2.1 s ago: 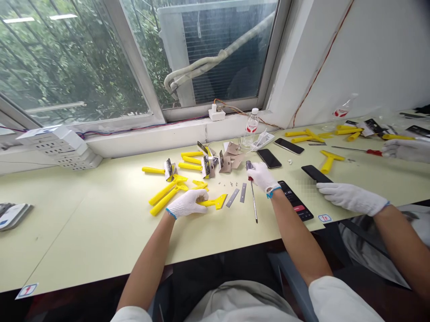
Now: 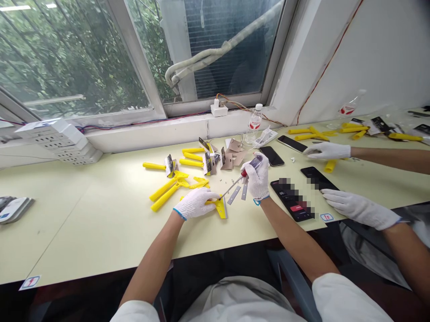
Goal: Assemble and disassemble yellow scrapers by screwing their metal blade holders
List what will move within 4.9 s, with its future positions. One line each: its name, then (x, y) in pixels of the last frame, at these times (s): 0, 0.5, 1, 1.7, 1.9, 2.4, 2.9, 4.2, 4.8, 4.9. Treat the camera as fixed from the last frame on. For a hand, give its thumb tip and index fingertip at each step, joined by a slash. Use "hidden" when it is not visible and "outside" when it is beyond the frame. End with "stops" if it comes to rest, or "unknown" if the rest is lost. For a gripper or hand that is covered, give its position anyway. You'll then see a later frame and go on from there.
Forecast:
red-handled screwdriver: (241, 176) (241, 177) (237, 177) (221, 176) (221, 176) (221, 176) (225, 173) (220, 179) stops
right hand: (248, 166)/(254, 156) (248, 165)/(254, 156) (242, 168)/(249, 152) (215, 155)/(221, 159) (215, 160)/(222, 164) (216, 158)/(223, 162) (222, 155)/(230, 160) (215, 170)/(218, 169) (217, 165)/(220, 166) (215, 162)/(221, 163)

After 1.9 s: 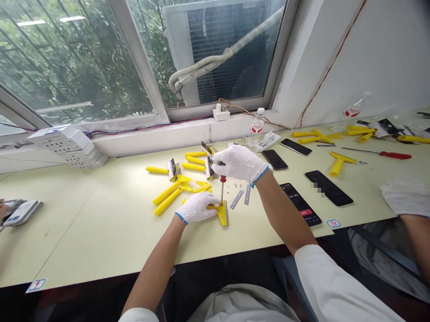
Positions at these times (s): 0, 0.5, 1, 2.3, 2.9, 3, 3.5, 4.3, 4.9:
right hand: (218, 165)/(224, 168) (218, 163)/(225, 166) (225, 159)/(232, 165) (217, 175)/(221, 173) (219, 170)/(222, 171) (218, 167)/(223, 168) (214, 170)/(221, 169) (226, 176)/(214, 178) (222, 177)/(212, 175)

